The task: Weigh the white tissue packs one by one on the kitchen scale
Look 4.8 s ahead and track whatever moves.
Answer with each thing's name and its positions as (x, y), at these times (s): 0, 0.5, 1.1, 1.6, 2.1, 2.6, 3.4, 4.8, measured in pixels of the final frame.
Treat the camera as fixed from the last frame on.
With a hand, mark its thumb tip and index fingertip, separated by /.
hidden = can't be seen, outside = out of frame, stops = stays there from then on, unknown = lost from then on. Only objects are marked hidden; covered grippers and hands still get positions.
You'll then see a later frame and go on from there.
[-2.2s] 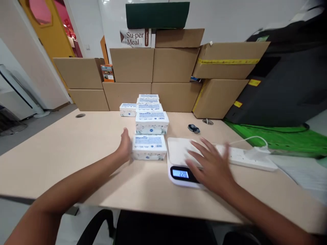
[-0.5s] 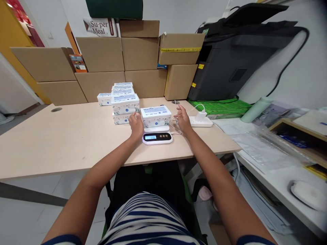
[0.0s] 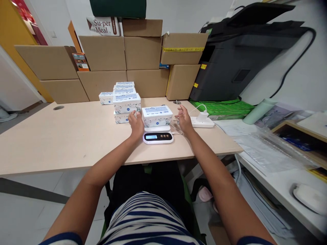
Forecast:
white tissue pack: (157, 116) (157, 116) (157, 116) (157, 116) (157, 116) (113, 90) (103, 94) (103, 90)
white tissue pack: (127, 102) (127, 102) (127, 102) (127, 102) (127, 102) (127, 102) (127, 102) (150, 109)
left hand: (136, 111)/(135, 110) (136, 111)/(136, 111) (136, 112)/(136, 111) (136, 111)/(136, 111) (124, 111)/(121, 111) (108, 117)/(86, 90) (99, 98)/(98, 93) (135, 105)/(148, 104)
right hand: (180, 110)/(178, 104) (179, 110)/(178, 104) (178, 111)/(178, 105) (178, 111)/(177, 105) (194, 104)/(198, 101) (123, 107)/(135, 78) (107, 95)/(109, 93) (154, 117)/(158, 102)

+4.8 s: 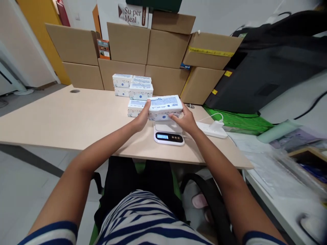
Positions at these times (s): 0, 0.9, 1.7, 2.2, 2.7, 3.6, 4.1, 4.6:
white tissue pack: (165, 107) (172, 116) stops
left hand: (151, 100)/(164, 101) (158, 109)/(156, 105) (154, 110)/(149, 101) (154, 109)/(150, 102) (160, 111)/(152, 105) (155, 110)/(147, 115) (151, 114)/(143, 118) (153, 115)/(144, 118)
right hand: (168, 115)/(174, 101) (192, 111)/(194, 105) (192, 112)/(194, 106) unknown

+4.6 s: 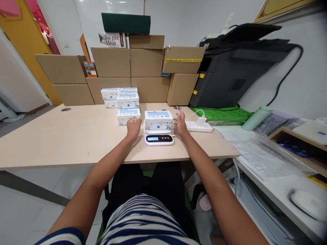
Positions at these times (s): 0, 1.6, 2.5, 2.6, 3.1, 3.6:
white tissue pack: (158, 120) (158, 120) (161, 120) (159, 122) (103, 146) (101, 145)
left hand: (142, 121)/(133, 125) (140, 117)/(142, 118) (150, 120)/(148, 123) (150, 120)/(147, 125) (91, 146)/(93, 142) (107, 160)/(108, 142)
right hand: (180, 113)/(179, 108) (181, 112)/(180, 109) (181, 114)/(186, 107) (177, 116)/(182, 108) (114, 152)/(113, 141) (159, 153)/(165, 141)

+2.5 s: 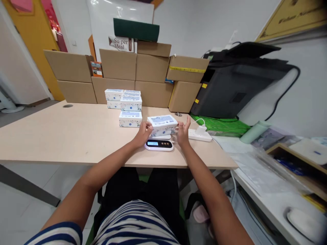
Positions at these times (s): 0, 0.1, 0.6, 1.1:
white tissue pack: (162, 125) (161, 127) (102, 146) (100, 145)
left hand: (152, 124)/(149, 127) (152, 125)/(148, 129) (91, 145)/(94, 141) (105, 160)/(108, 142)
right hand: (182, 121)/(188, 115) (178, 123)/(184, 115) (113, 153)/(113, 142) (158, 158)/(165, 147)

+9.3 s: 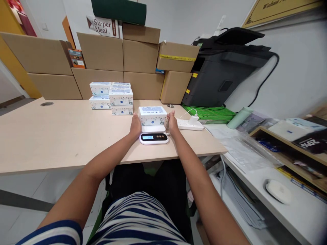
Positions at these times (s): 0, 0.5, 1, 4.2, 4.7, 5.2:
white tissue pack: (152, 115) (152, 115) (148, 112) (99, 92) stops
white tissue pack: (121, 97) (121, 97) (121, 97) (150, 111) (152, 115) (153, 115)
right hand: (172, 110)/(165, 112) (172, 111)/(174, 110) (152, 122)/(163, 107) (164, 101)/(162, 113) unknown

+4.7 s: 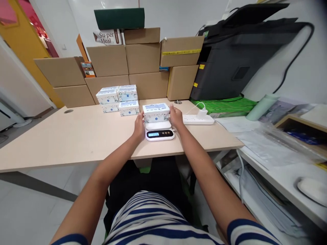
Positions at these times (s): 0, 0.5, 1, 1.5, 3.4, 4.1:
left hand: (138, 112)/(144, 109) (137, 112)/(145, 110) (131, 112)/(139, 110) (131, 112)/(140, 112) unknown

